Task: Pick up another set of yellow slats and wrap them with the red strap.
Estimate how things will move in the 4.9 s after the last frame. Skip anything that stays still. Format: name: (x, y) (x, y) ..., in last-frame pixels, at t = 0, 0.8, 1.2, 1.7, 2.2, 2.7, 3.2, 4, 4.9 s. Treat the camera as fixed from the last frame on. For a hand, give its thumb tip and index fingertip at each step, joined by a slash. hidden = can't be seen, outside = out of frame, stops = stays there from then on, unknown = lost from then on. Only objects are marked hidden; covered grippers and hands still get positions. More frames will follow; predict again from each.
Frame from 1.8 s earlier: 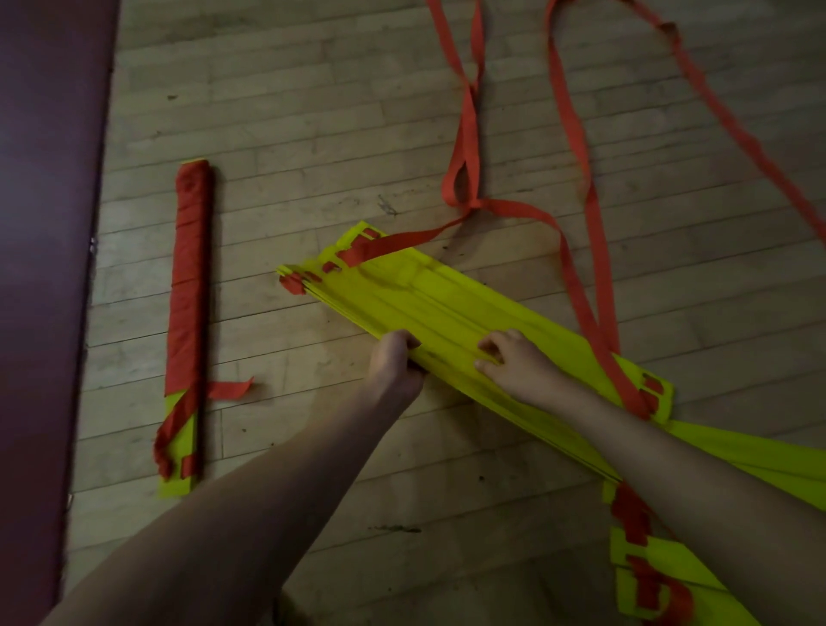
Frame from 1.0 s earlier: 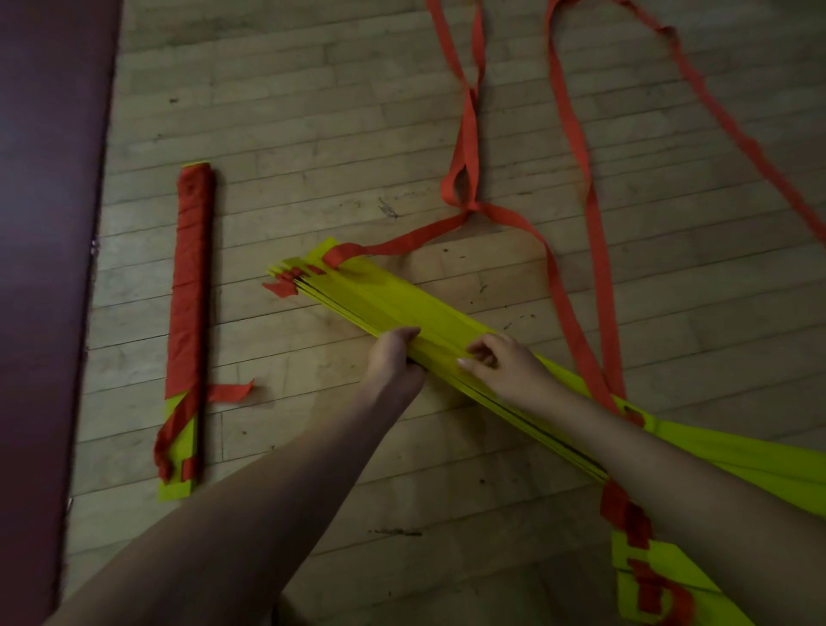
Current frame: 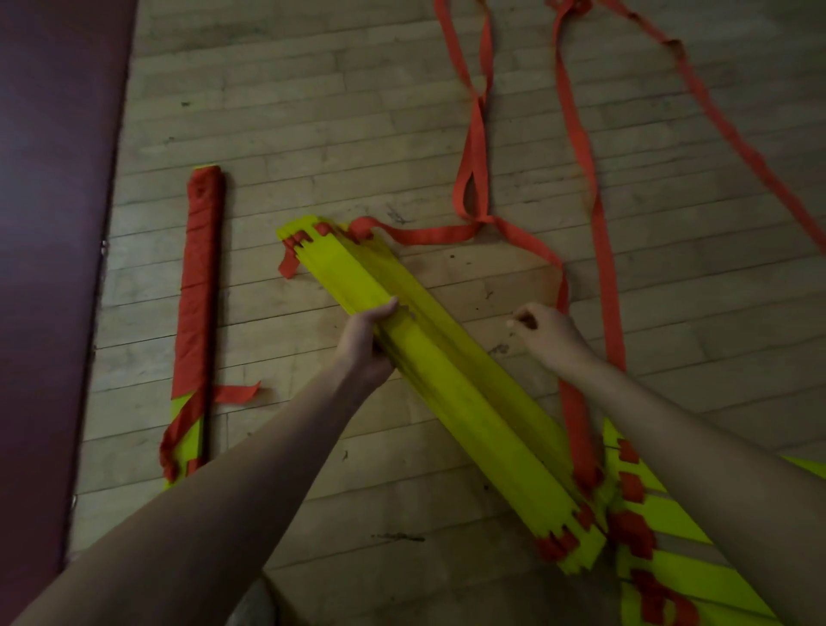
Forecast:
yellow slat bundle with red strap: (439, 377) (436, 380) (436, 382) (440, 387) (433, 387) (433, 369) (409, 353) (454, 408) (449, 434)
left hand: (404, 306)/(408, 301) (421, 297)/(433, 310) (412, 328)/(420, 321) (417, 325)/(416, 330) (415, 313)/(422, 327) (430, 312)/(441, 313) (378, 229)/(376, 242) (440, 299)/(436, 303) (435, 317)/(428, 323)
right hand: (508, 319)/(510, 324) (438, 349)/(441, 350) (458, 345)/(460, 347) (459, 390)/(477, 361) (459, 379)/(460, 372) (436, 306)/(427, 322) (422, 329)/(406, 359) (382, 245)/(380, 241) (408, 234)/(409, 237)

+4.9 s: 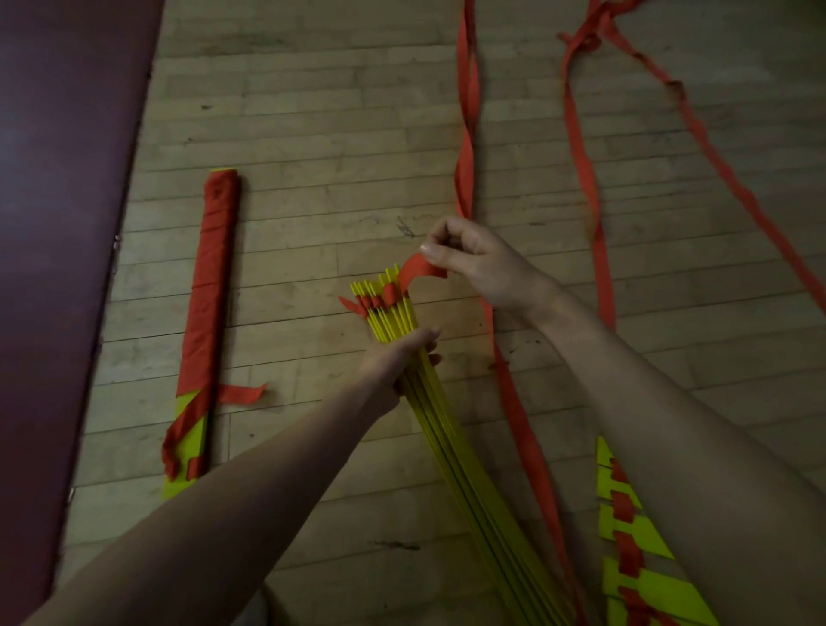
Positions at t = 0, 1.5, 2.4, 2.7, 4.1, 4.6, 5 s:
yellow slat bundle with red strap: (452, 445) (475, 432) (454, 429) (437, 416) (433, 406) (456, 423) (457, 422)
left hand: (442, 330)/(434, 336) (459, 308)/(454, 313) (432, 303)/(430, 315) (399, 279)/(401, 300) (388, 307)/(391, 325) (431, 306)/(438, 327) (444, 296)/(455, 317)
right hand: (425, 251)/(427, 255) (431, 279)/(453, 285) (441, 270)/(453, 269) (429, 381)/(435, 376) (574, 398)/(605, 387) (460, 319)/(468, 321) (457, 299)/(466, 292)

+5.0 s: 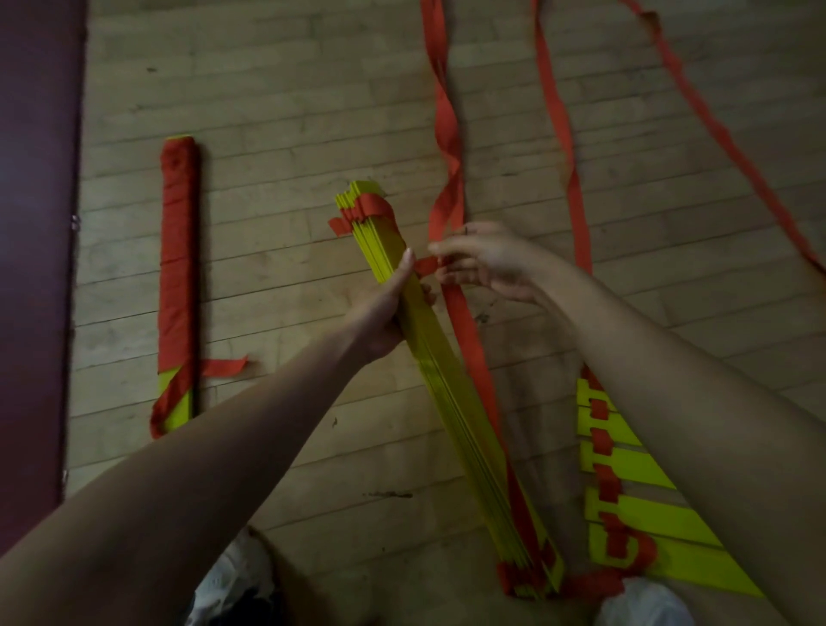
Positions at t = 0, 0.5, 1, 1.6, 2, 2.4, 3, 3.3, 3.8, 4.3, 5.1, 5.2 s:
yellow slat bundle with red strap: (439, 374) (443, 387) (434, 395) (413, 338) (331, 325) hidden hidden hidden hidden hidden hidden hidden
left hand: (417, 251)/(431, 273) (426, 263)/(431, 286) (442, 268)/(438, 292) (471, 225)/(453, 253) (726, 44)/(571, 214) unknown
right hand: (429, 252)/(437, 244) (470, 257)/(482, 225) (457, 233)/(462, 211) (473, 157)/(477, 126) (635, 166)/outside unknown

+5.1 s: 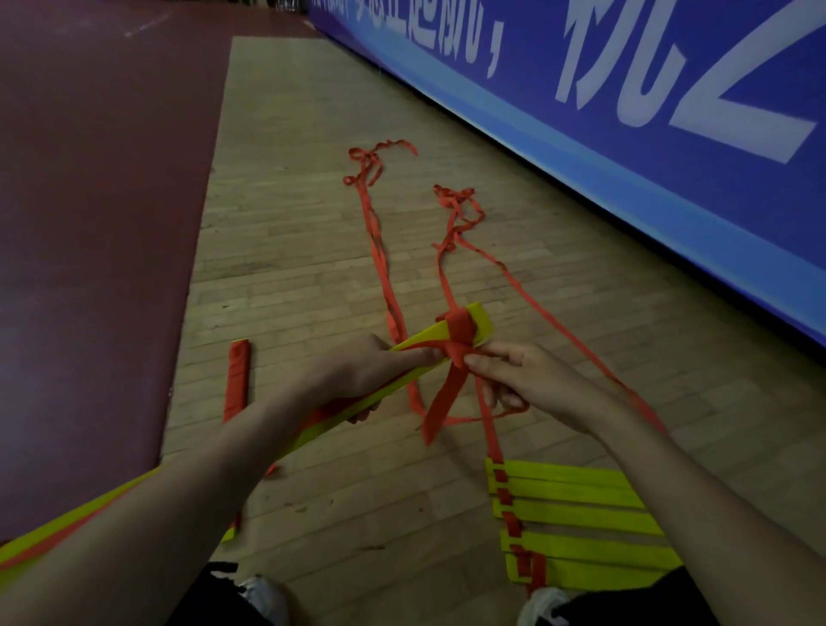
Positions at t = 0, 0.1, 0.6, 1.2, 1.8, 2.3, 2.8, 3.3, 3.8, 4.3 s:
yellow slat bundle with red strap: (297, 426) (296, 429) (300, 427) (297, 426) (315, 426) (278, 420) (287, 434) (266, 446) (233, 407) (244, 389)
left hand: (442, 352)/(392, 392) (441, 358)/(391, 394) (443, 351)/(394, 390) (441, 352)/(387, 392) (446, 340)/(399, 399) (452, 362)/(395, 407) (463, 391)/(401, 434) (448, 405)/(379, 431) (394, 314)/(337, 360) (419, 324)/(353, 346)
right hand: (463, 361)/(457, 370) (469, 356)/(466, 369) (479, 356)/(467, 360) (481, 344)/(483, 363) (500, 311)/(486, 329) (473, 379)/(445, 413) (477, 350)/(454, 356) (511, 300)/(502, 272) (464, 373)/(463, 374) (444, 337)/(458, 329)

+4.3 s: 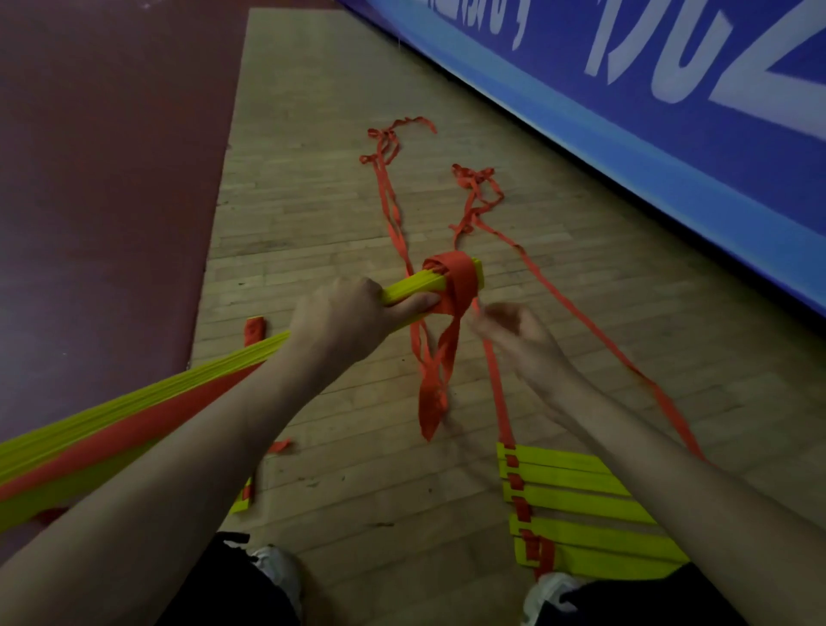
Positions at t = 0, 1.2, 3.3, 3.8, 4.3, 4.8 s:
yellow slat bundle with red strap: (258, 364) (277, 377) (319, 392) (259, 381) (269, 384) (280, 377)
left hand: (438, 303)/(369, 324) (452, 315)/(389, 354) (443, 289)/(404, 358) (441, 331)/(374, 349) (450, 345)/(379, 352) (460, 329)/(395, 355)
right hand: (464, 317)/(477, 310) (469, 331)/(494, 342) (486, 333)/(484, 333) (517, 289)/(508, 317) (482, 332)/(496, 324) (498, 338)/(477, 327)

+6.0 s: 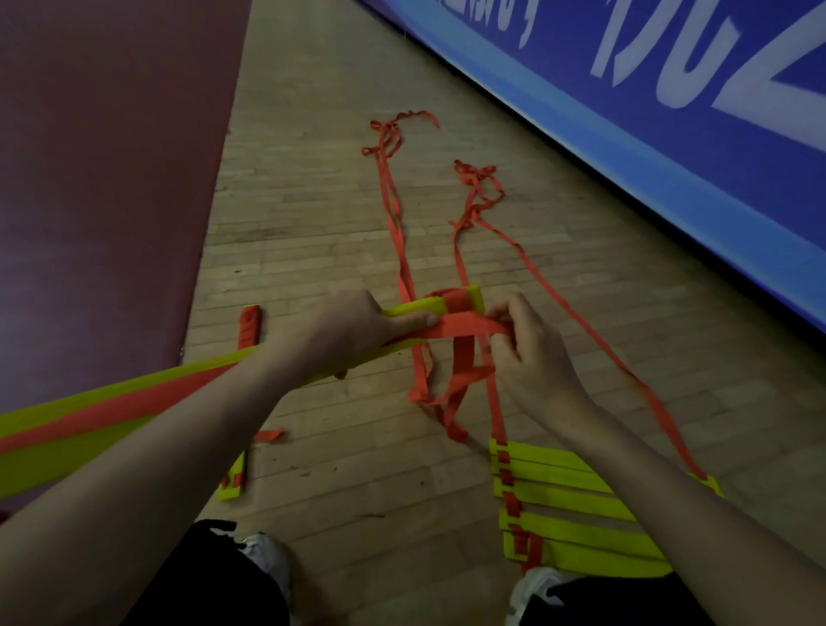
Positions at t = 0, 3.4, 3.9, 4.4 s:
yellow slat bundle with red strap: (265, 368) (353, 372) (363, 388) (368, 389)
right hand: (496, 327)/(482, 318) (488, 303)/(490, 262) (491, 302)/(512, 296) (492, 260)/(499, 277)

